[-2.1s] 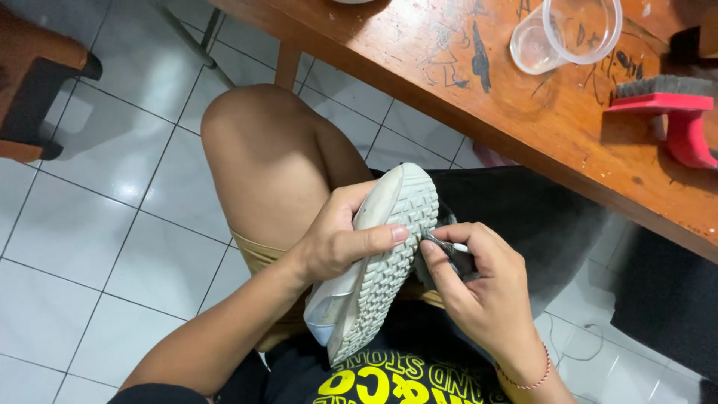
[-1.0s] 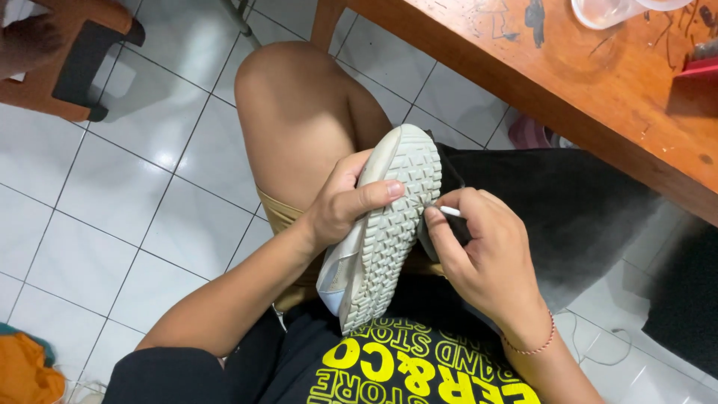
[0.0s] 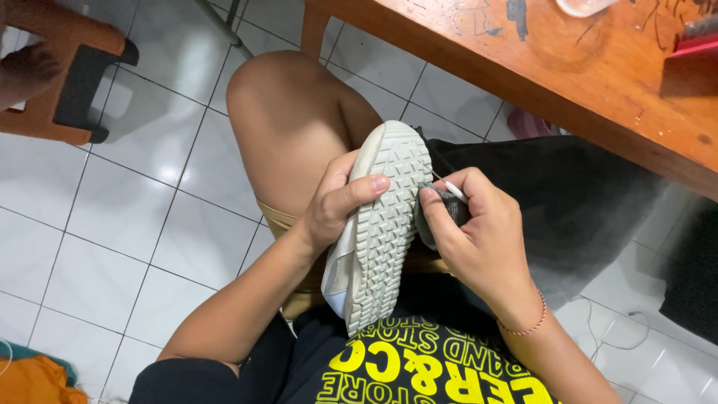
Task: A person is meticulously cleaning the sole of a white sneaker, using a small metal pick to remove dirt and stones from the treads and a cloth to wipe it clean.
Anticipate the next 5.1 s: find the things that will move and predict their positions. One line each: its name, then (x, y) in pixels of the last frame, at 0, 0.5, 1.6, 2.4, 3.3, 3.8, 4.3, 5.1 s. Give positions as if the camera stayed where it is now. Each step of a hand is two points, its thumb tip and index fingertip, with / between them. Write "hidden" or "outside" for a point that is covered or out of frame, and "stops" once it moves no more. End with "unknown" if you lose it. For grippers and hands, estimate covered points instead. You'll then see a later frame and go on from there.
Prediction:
white sneaker: (378, 227) (373, 229) (374, 227) (369, 228) (378, 249) (380, 251) (375, 245) (380, 219)
grey cloth: (440, 215) (436, 218) (427, 217) (453, 214) (466, 191) (467, 181) (461, 186) (419, 179)
metal pick with white handle: (452, 190) (438, 199) (446, 197) (498, 175) hidden hidden hidden (544, 234)
left hand: (398, 180)/(395, 184) (394, 181)/(391, 185) (377, 175)/(404, 168) (366, 175)/(388, 164) (372, 213)/(445, 169) (381, 218)/(448, 179) (373, 207)/(429, 159) (382, 152)/(395, 160)
right hand: (431, 190)/(434, 194) (419, 200)/(426, 201) (446, 219)/(442, 191) (475, 185)/(473, 176) (493, 194)/(490, 179) (461, 193)/(465, 180) (475, 176)/(462, 166) (437, 179)/(424, 170)

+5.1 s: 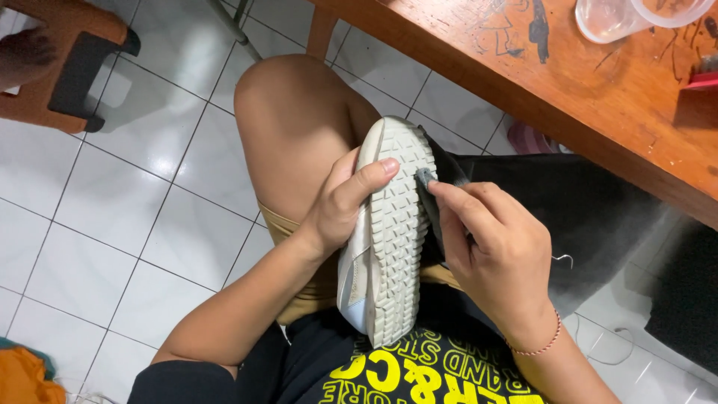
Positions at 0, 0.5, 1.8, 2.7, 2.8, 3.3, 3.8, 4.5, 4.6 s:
white sneaker: (388, 232) (388, 233) (387, 232) (392, 236) (395, 236) (425, 249) (456, 266) stops
grey cloth: (430, 193) (428, 194) (432, 201) (450, 202) (453, 197) (490, 215) (543, 244) (533, 239) (530, 238)
metal pick with white handle: (555, 257) (555, 257) (560, 261) (590, 240) (602, 241) (651, 262) (707, 308) (696, 272) (698, 277)
left hand: (394, 164)/(406, 173) (393, 169)/(407, 179) (391, 164)/(406, 182) (398, 164)/(417, 177) (401, 164)/(417, 177) (447, 181)/(452, 187) (486, 200)/(488, 207) (478, 200)/(484, 202) (480, 203)/(483, 206)
right hand: (447, 194)/(436, 185) (451, 195)/(434, 190) (461, 200)/(438, 194) (471, 197)/(454, 188) (476, 195)/(460, 188) (517, 212)/(498, 207) (566, 245)/(548, 240) (556, 230)/(542, 231) (560, 228)/(537, 230)

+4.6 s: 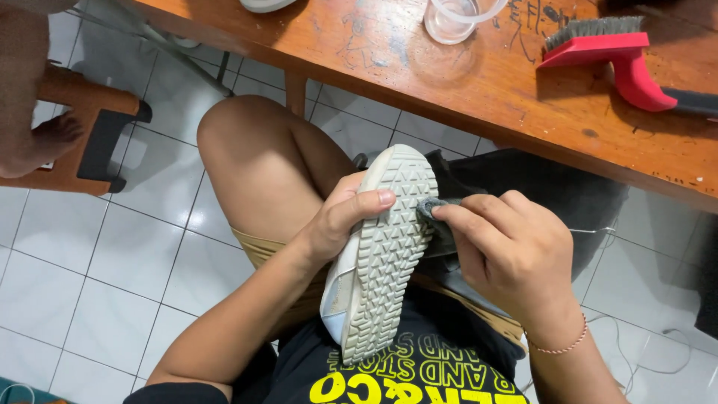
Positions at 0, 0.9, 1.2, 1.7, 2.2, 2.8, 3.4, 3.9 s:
metal pick with white handle: (577, 231) (556, 193) (556, 203) (556, 212) (562, 256) (581, 275) (575, 283) (566, 277)
left hand: (391, 195)/(405, 200) (398, 198)/(411, 204) (389, 191)/(403, 202) (389, 191)/(400, 200) (390, 193)/(393, 203) (386, 194)/(395, 204) (383, 192)/(388, 202) (385, 194)/(394, 200)
right hand: (457, 207)/(439, 211) (447, 212)/(434, 215) (448, 206)/(441, 209) (445, 220)/(441, 222) (448, 227)/(433, 218) (458, 235)/(435, 227) (451, 225)/(436, 220) (447, 224)/(429, 216)

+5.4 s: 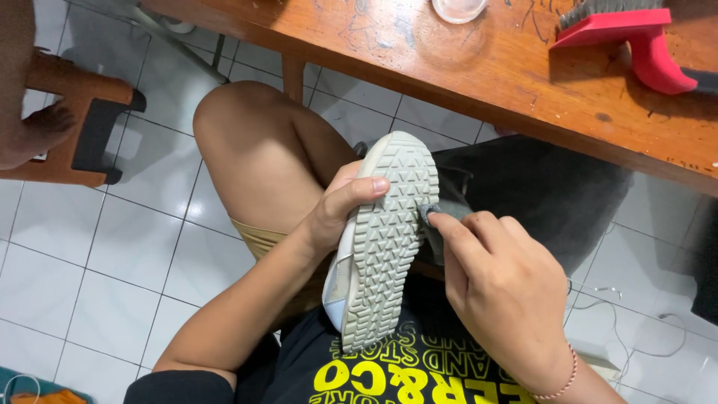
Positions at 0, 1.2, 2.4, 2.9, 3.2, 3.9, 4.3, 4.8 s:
metal pick with white handle: (583, 288) hidden hidden hidden hidden (579, 275) (602, 276) (585, 239)
right hand: (452, 229)/(436, 217) (452, 231)/(436, 209) (457, 233)/(440, 215) (455, 225)/(437, 209) (454, 228)/(435, 210) (456, 238)/(433, 218) (466, 237)/(441, 220) (488, 224)/(445, 214)

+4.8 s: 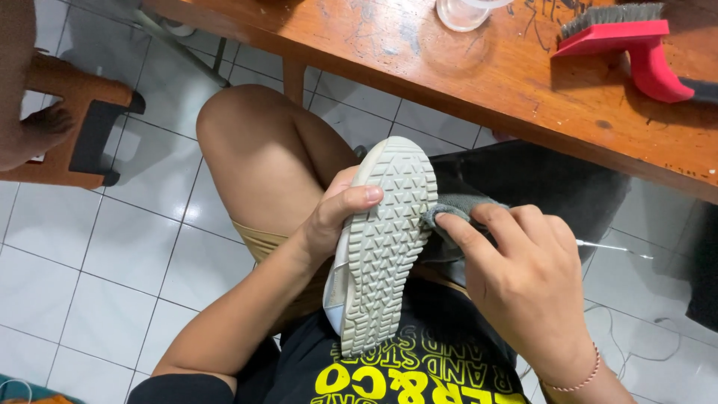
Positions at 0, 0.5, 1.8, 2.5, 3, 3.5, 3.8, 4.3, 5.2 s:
white sneaker: (380, 247) (381, 245) (383, 248) (382, 232) (376, 229) (375, 231) stops
grey cloth: (442, 220) (439, 216) (453, 215) (444, 227) (430, 209) (427, 217) (426, 214) (425, 219) (431, 225)
metal pick with white handle: (586, 244) (580, 236) (595, 254) (576, 271) (561, 285) (564, 298) (560, 300) (560, 300) (574, 319)
left hand: (378, 191)/(399, 191) (379, 188)/(402, 189) (383, 190)/(406, 186) (385, 201)/(399, 162) (386, 218)/(392, 167) (386, 215)/(392, 171) (387, 219)/(393, 174) (383, 214)/(391, 167) (400, 222)/(396, 179)
right hand: (489, 229)/(447, 219) (475, 224)/(437, 221) (484, 225)/(462, 212) (464, 233)/(452, 223) (448, 221)/(434, 208) (449, 229)/(433, 216) (446, 231)/(433, 215) (446, 232)/(432, 218) (449, 241)/(436, 225)

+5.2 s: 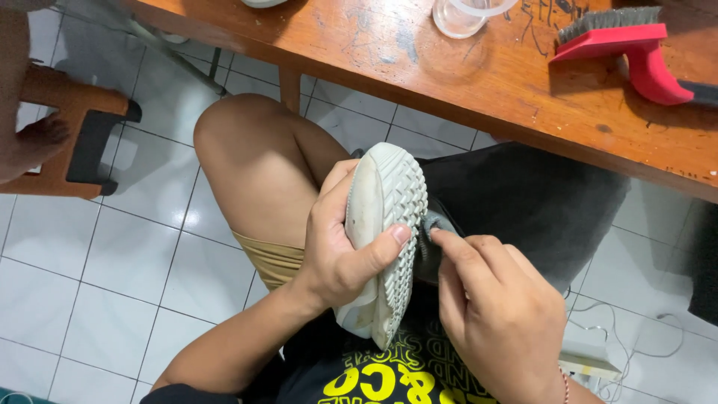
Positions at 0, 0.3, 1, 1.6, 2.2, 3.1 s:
grey cloth: (433, 232) (435, 220) (438, 216) (435, 222) stops
right hand: (451, 248)/(438, 232) (455, 236)/(442, 216) (459, 233)/(446, 213) (454, 238)/(442, 222) (454, 239)/(440, 222) (456, 241)/(446, 221)

